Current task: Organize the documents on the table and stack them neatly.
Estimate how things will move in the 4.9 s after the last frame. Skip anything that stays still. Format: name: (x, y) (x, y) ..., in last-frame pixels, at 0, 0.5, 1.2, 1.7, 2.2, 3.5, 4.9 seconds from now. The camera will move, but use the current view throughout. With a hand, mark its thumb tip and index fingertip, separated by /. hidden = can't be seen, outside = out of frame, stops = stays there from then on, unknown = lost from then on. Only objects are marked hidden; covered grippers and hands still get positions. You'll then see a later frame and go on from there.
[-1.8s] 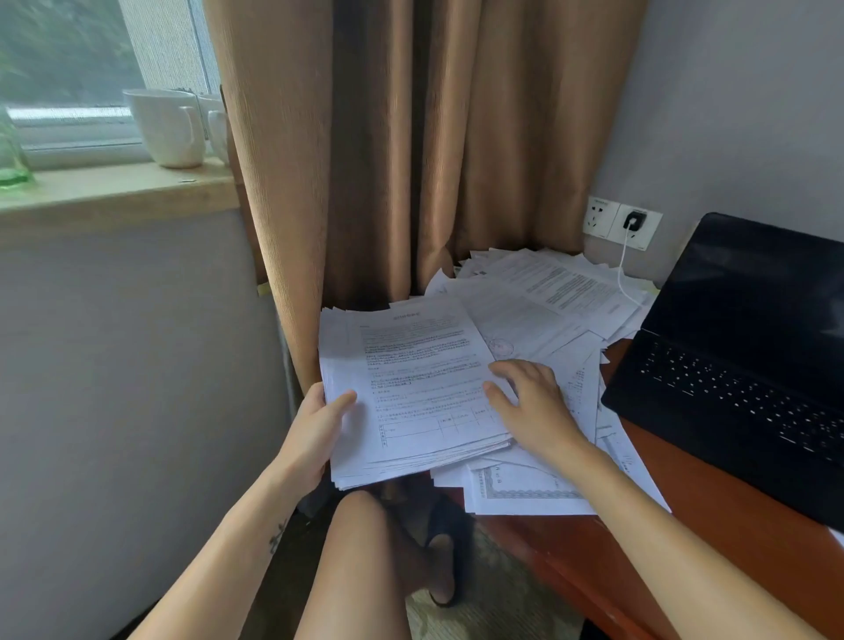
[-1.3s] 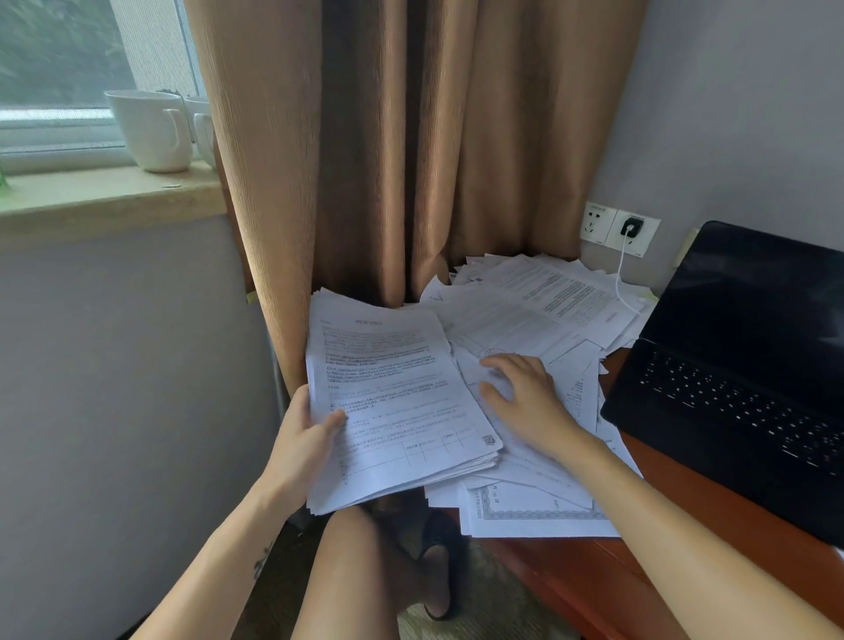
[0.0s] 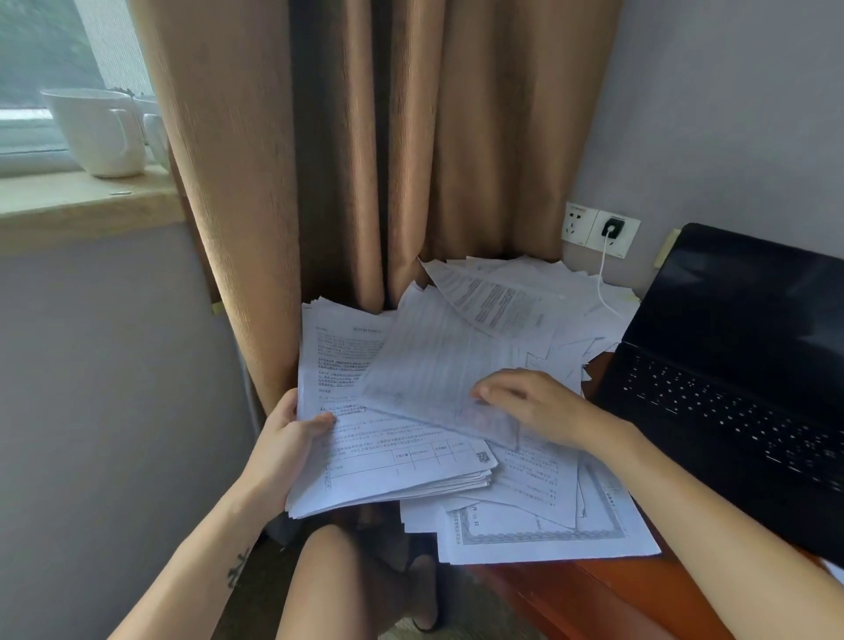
printed sheet with red stamp: (442, 369) (439, 369) (420, 375) (422, 376) (435, 347) hidden (391, 444)
printed text sheet: (508, 306) (500, 302) (487, 359) (492, 373) (453, 353) (382, 413) (366, 407)
printed form with QR code: hidden hidden hidden hidden (455, 390) hidden (469, 356)
left hand: (334, 420)/(330, 395) (329, 419)/(329, 393) (331, 420)/(329, 392) (331, 420)/(326, 393) (324, 419)/(323, 391) (329, 428)/(322, 405) (318, 427)/(321, 401)
right hand: (481, 392)/(469, 397) (496, 335)/(504, 332) (438, 351)/(435, 355) (490, 426)/(475, 403) (510, 380)/(482, 356) (485, 343)/(483, 350) (464, 392)/(516, 366)

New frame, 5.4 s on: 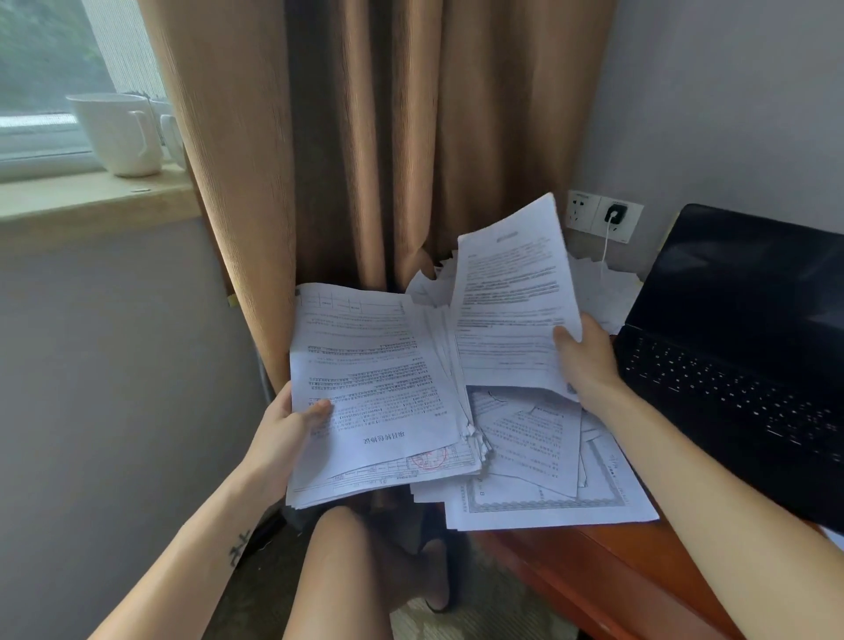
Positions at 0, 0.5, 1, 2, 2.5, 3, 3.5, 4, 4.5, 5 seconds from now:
thick stack of documents: (378, 396) (386, 375) (417, 396) (383, 390) (381, 393) (382, 387) (381, 385) (391, 406) (402, 399) (363, 381)
printed sheet with red stamp: (398, 422) (409, 399) hidden hidden hidden hidden hidden hidden hidden hidden
printed text sheet: (373, 379) (379, 355) hidden hidden hidden hidden hidden hidden hidden hidden
printed form with QR code: (514, 301) (508, 305) (420, 393) (391, 389) (388, 392) (389, 389) (387, 387) (390, 427) hidden hidden
blank white sheets: hidden hidden (528, 332) (502, 339) (496, 334) (494, 335) (487, 296) (418, 356) (402, 393) (368, 381)
left hand: (330, 405)/(332, 378) (339, 384)/(340, 359) (377, 391)/(369, 378) (340, 394)/(335, 369) (337, 396)/(332, 372) (340, 391)/(335, 367) (338, 391)/(331, 369) (333, 388)/(341, 376) (355, 404)/(350, 383) (307, 402)/(307, 367)
right hand: (563, 325)/(557, 311) (558, 328)/(551, 308) (495, 364)/(486, 345) (519, 363)/(509, 349) (537, 366)/(519, 315) (512, 369)/(498, 311) (535, 322)/(530, 304) (505, 370)/(473, 373) (501, 386)/(460, 394) (501, 444)/(495, 399)

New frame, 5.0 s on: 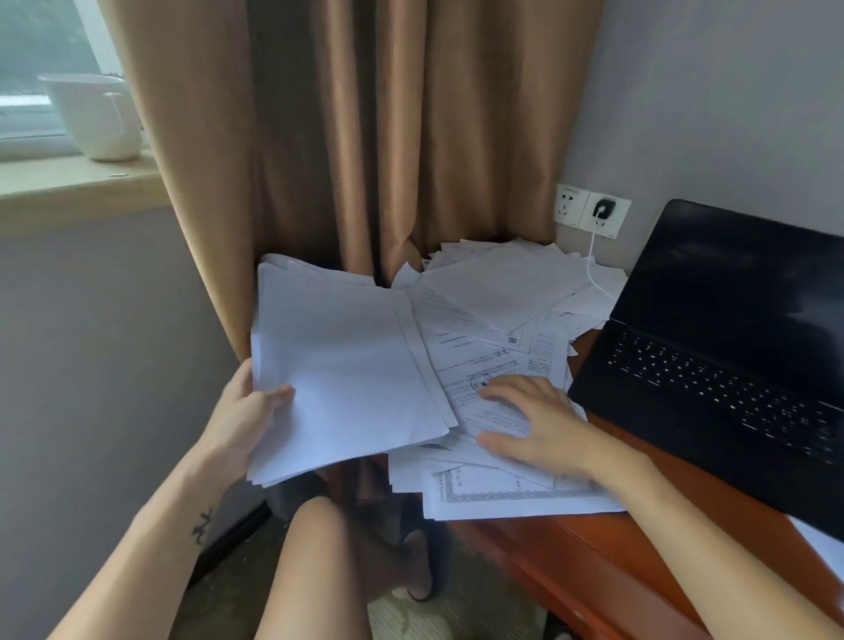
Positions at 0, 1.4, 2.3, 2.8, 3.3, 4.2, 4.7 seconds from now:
thick stack of documents: (346, 372) (333, 358) (374, 396) (374, 416) (373, 413) (327, 384) (322, 382)
blank white sheets: (350, 372) (336, 359) (320, 397) hidden hidden hidden hidden
documents with black round stamp: (481, 363) (495, 399) (393, 434) (368, 447) (364, 426) (336, 404) (327, 401)
bordered business license sheets: hidden hidden (493, 394) (493, 394) (493, 394) (483, 410) (502, 359)
left hand: (288, 392)/(288, 357) (285, 379)/(280, 350) (319, 402)/(320, 381) (329, 386)/(336, 380) (330, 394)/(330, 389) (279, 384)/(273, 362) (271, 385)/(266, 364)
right hand: (481, 435)/(476, 391) (519, 411)/(514, 399) (436, 449)/(425, 434) (430, 436)/(447, 382) (442, 393)/(437, 367) (489, 460)/(484, 409) (544, 377)/(551, 393)

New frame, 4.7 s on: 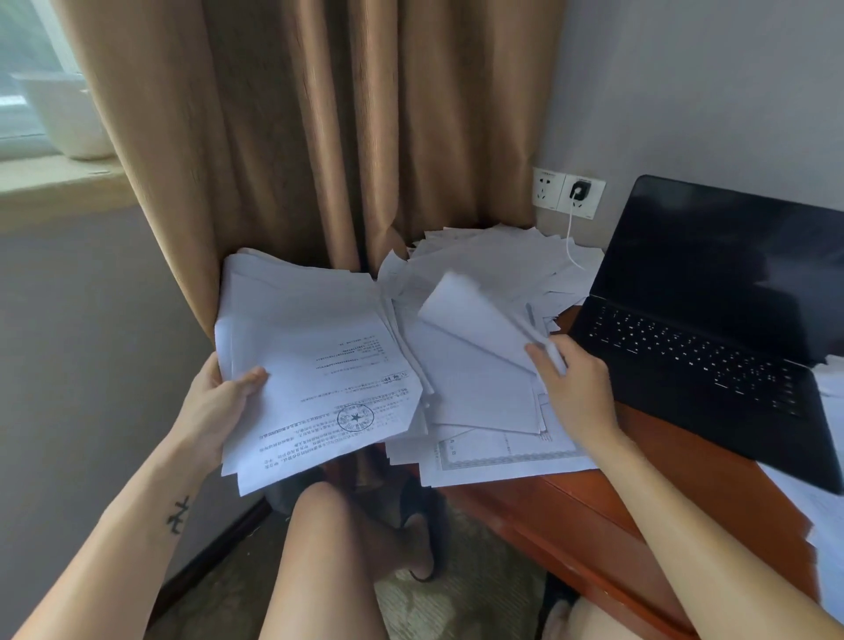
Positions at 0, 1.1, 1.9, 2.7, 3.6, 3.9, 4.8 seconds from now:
thick stack of documents: (316, 366) (380, 394) (376, 379) (376, 386) (393, 379) stops
documents with black round stamp: (323, 373) (368, 483) (365, 469) hidden hidden hidden hidden
bordered business license sheets: (485, 323) (379, 372) (374, 344) (346, 341) hidden hidden hidden
white sheets with blank top page: (488, 264) (488, 264) (452, 265) (443, 316) (401, 350) (413, 352) (454, 327)
left hand: (267, 371)/(261, 351) (332, 390)/(322, 366) (323, 381)/(318, 355) (353, 375)/(342, 355) (337, 391)/(339, 354) (341, 372)/(334, 349) (353, 384)/(338, 354)
right hand: (529, 348)/(536, 364) (445, 373)/(442, 346) (471, 301)/(474, 304) (424, 379)/(423, 339) (480, 403)/(444, 374) (484, 350)/(465, 336) (508, 346)/(506, 339)

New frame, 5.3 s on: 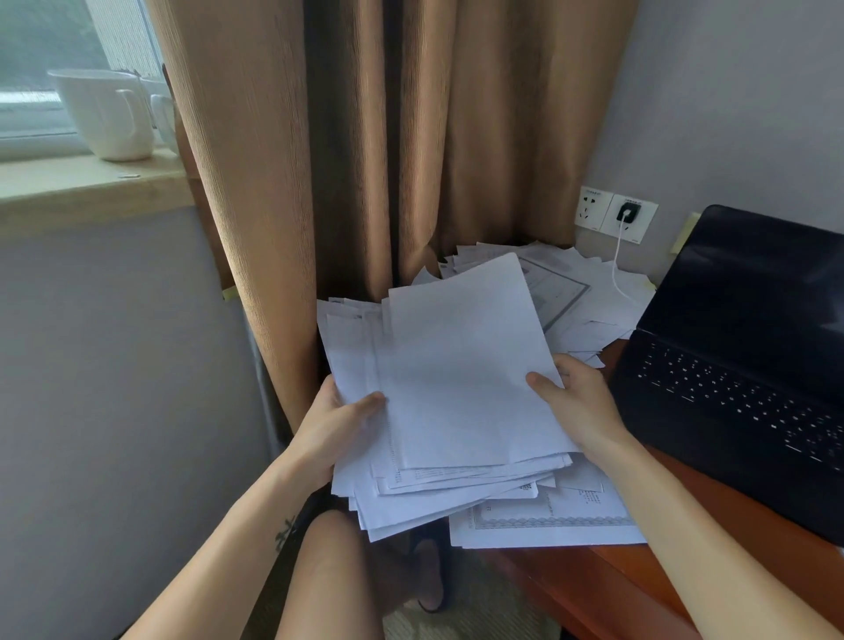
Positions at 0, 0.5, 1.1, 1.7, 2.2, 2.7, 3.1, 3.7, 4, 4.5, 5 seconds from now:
thick stack of documents: (425, 420) (420, 411) (420, 408) (415, 363) (484, 243) (492, 278) (503, 287) (492, 291) (488, 294) (484, 296) (505, 265)
white sheets with blank top page: (472, 367) (531, 355) (414, 399) (408, 363) (475, 250) (483, 284) (484, 305) (482, 309) (482, 310) (479, 309) (499, 280)
left hand: (384, 392)/(370, 373) (363, 398)/(360, 372) (382, 396)/(371, 371) (369, 368)/(351, 323) (422, 275)/(408, 229) (431, 286)/(418, 265) (446, 241)/(428, 224) (451, 265)/(428, 236) (452, 257)/(434, 240) (461, 255)/(432, 239) (467, 232)/(428, 222)
right hand: (532, 375)/(528, 365) (584, 372)/(580, 358) (483, 395)/(488, 371) (506, 332)/(508, 326) (561, 258)/(594, 222) (592, 302)/(604, 264) (629, 284)/(642, 259) (623, 254)/(595, 250) (574, 261)/(612, 217) (567, 261)/(577, 233) (573, 267)/(588, 237)

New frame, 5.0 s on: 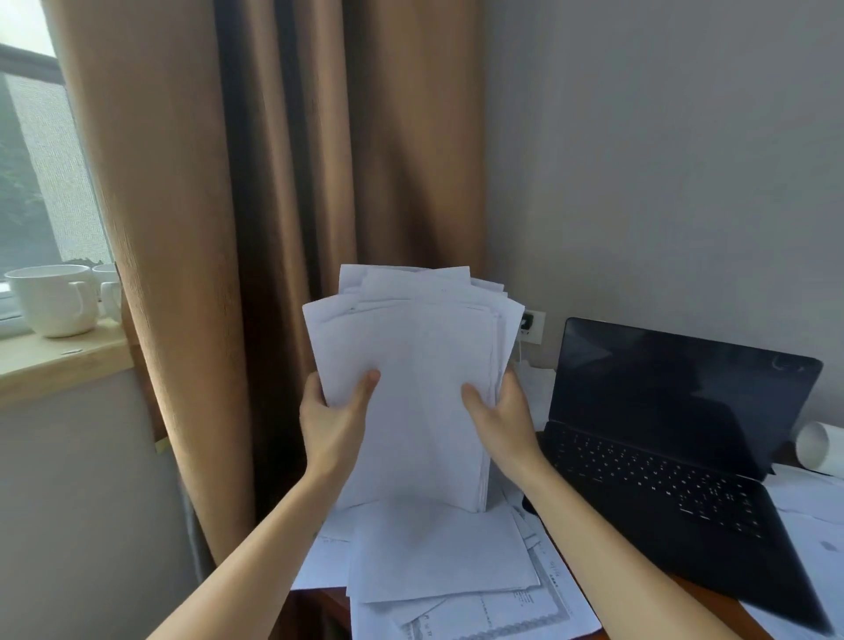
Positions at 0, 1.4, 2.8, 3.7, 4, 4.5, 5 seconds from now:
thick stack of documents: (411, 389) (407, 405) (402, 417) (336, 528) (340, 530) (343, 533) (327, 555)
white sheets with blank top page: (409, 402) (407, 411) (402, 417) (335, 521) (339, 523) (337, 528) (294, 523)
bordered business license copies: hidden hidden hidden (450, 405) (433, 399) (398, 453) (381, 487)
left hand: (375, 368)/(346, 361) (414, 339)/(422, 293) (354, 443)/(350, 437) (300, 555)/(292, 555) (308, 555)/(301, 559) (303, 551)/(297, 551) (290, 540)/(295, 550)
right hand: (465, 384)/(473, 359) (448, 377)/(469, 338) (453, 374)/(452, 356) (421, 445)/(435, 428) (447, 423)/(453, 435) (413, 460)/(446, 465) (430, 443)/(441, 454)

